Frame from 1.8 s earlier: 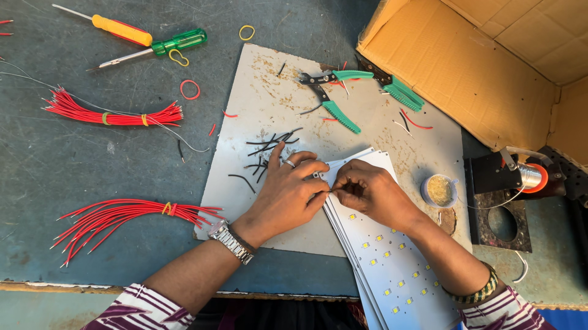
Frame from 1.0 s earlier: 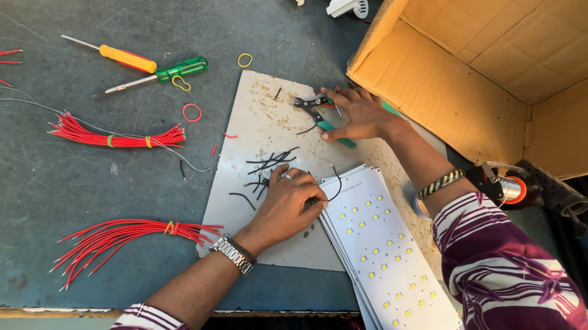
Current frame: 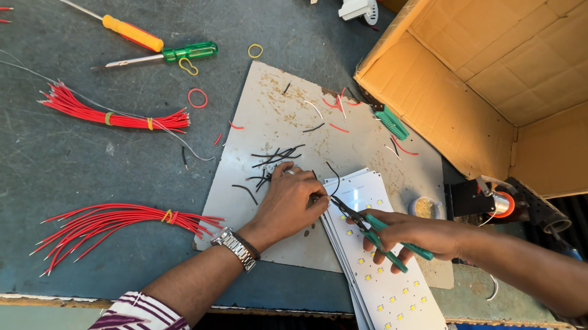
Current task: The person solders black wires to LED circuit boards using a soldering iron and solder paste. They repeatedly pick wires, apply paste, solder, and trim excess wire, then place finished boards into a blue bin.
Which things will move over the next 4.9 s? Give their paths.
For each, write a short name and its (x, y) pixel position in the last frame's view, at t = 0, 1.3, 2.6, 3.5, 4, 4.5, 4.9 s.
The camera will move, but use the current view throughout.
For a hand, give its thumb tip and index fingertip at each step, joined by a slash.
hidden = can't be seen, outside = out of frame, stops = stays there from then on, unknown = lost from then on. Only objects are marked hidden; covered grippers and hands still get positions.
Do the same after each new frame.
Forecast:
green-handled wire cutter: (375, 229) (370, 222) (368, 219) (369, 218) (377, 218) (369, 223) (367, 224)
short curved black wire: (337, 180) (337, 178) (335, 179) (330, 179) (317, 169) stops

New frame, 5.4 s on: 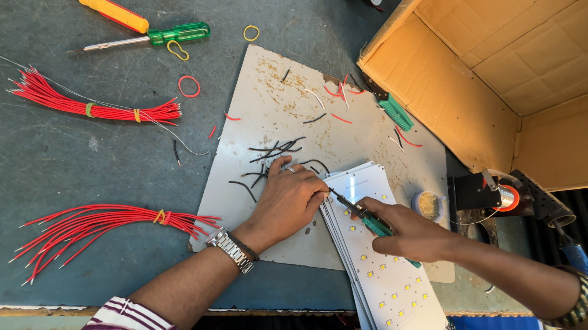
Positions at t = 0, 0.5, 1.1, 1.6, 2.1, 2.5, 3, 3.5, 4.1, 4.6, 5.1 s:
green-handled wire cutter: (371, 221) (370, 221) (367, 221) (366, 222) (365, 223) (391, 185) (331, 109) (344, 106) stops
left hand: (323, 196)/(322, 198) (324, 195)/(323, 196) (324, 196)/(321, 196) (321, 194)/(321, 193) (322, 194)/(321, 193) (323, 203)/(322, 200) (320, 203)/(320, 199) (316, 214)/(315, 213) (307, 214)/(306, 212) (311, 215)/(307, 212) (317, 213)/(313, 211)
right hand: (372, 247)/(353, 218) (374, 246)/(356, 222) (371, 245)/(355, 224) (367, 245)/(348, 224) (366, 247)/(350, 223) (385, 208)/(380, 187) (317, 128)/(337, 82) (332, 223)/(333, 182) (326, 219)/(332, 179) (391, 211)/(419, 171) (399, 212)/(443, 172)

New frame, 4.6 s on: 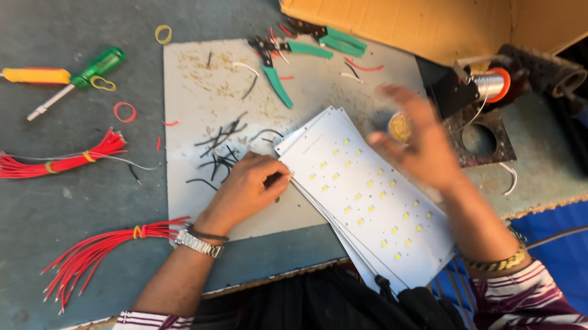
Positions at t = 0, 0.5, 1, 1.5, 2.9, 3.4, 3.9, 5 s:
small blue cup of solder paste: (401, 127) (394, 118) (319, 156) (316, 160) (317, 166) (316, 164) (313, 160) (312, 156)
left hand: (288, 179)/(284, 177) (293, 175)/(290, 174) (298, 176)/(297, 174) stops
right hand: (368, 144)/(384, 91) (381, 142)/(408, 80) (335, 183)/(318, 104) (333, 185)/(314, 110) (338, 188)/(307, 129) (334, 186)/(312, 120) (330, 183)/(311, 114) (325, 180)/(317, 102)

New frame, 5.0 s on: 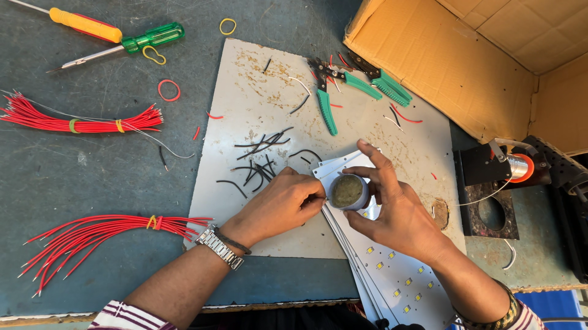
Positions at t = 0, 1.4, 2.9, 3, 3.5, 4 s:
small blue cup of solder paste: (348, 192) (351, 193) (410, 137) stops
right hand: (348, 216)/(363, 140) (349, 218)/(379, 142) (333, 219)/(325, 181) (330, 215)/(324, 178) (327, 211)/(324, 173) (332, 210)/(330, 171)

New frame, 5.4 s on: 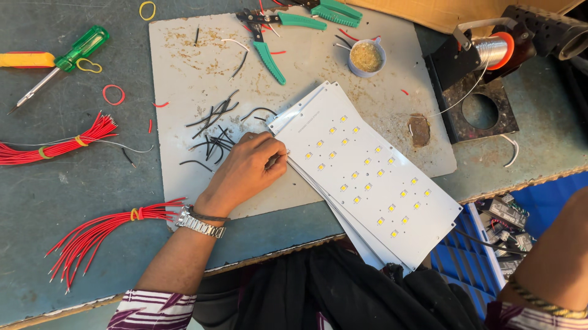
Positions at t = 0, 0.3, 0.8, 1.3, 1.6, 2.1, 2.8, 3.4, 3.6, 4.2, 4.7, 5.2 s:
blue soldering iron: hidden (562, 124) (471, 131) (462, 140) (494, 133) (469, 120) (393, 138) (381, 138) (377, 140) (391, 128) (438, 103) (454, 114)
thin silver solder wire strand: (62, 142) (62, 142) (62, 142) (62, 142) (62, 142) (62, 142) (62, 142) (62, 142) (62, 142) (62, 142) (62, 142) (124, 127)
left hand: (283, 160)/(280, 155) (286, 159)/(282, 156) (287, 160)/(283, 155) (284, 164)/(281, 158) (294, 158)/(288, 152) (296, 154)/(292, 148) (293, 153)/(290, 151) (293, 152)/(289, 151) (294, 153)/(289, 152) (294, 152)/(289, 151) (259, 136)/(252, 121) (147, 142)/(138, 125)
right hand: outside outside/(565, 138) (493, 121)/(480, 132) (481, 130)/(472, 146) (514, 122)/(504, 133) (483, 113)/(479, 113) (369, 138)/(371, 130) (355, 139)/(356, 132) (350, 142)/(352, 136) (369, 128)/(369, 122) (448, 95)/(450, 95) (482, 110)/(484, 107)

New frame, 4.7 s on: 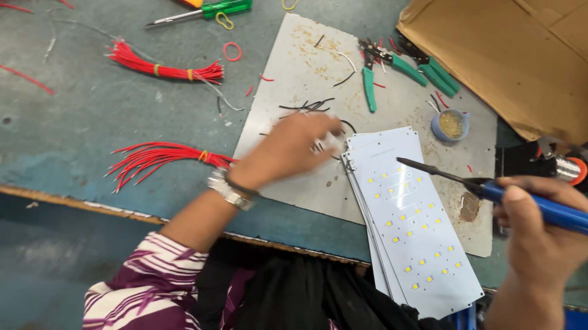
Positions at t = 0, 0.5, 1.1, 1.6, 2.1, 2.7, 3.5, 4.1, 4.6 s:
blue soldering iron: (501, 194) (510, 210) (541, 203) (531, 203) (492, 226) (490, 225) (483, 206) (454, 192) (445, 189)
thin silver solder wire strand: (175, 69) (218, 83) (268, 78) (270, 93) (272, 114) (275, 112) (273, 58) stops
left hand: (330, 146)/(330, 131) (226, 104)/(227, 87) (269, 85)/(267, 80) (361, 163)/(358, 160) (380, 213)/(376, 208) (385, 208)/(376, 205) (327, 136)/(334, 114) (344, 171)/(342, 162) (343, 172)/(341, 161)
right hand: (514, 192)/(515, 193) (540, 219)/(541, 218) (583, 215)/(568, 216) (565, 210)/(551, 214) (521, 225)/(506, 223) (520, 223)/(503, 221) (498, 202)/(487, 198) (452, 183)/(448, 181) (436, 180)/(433, 176)

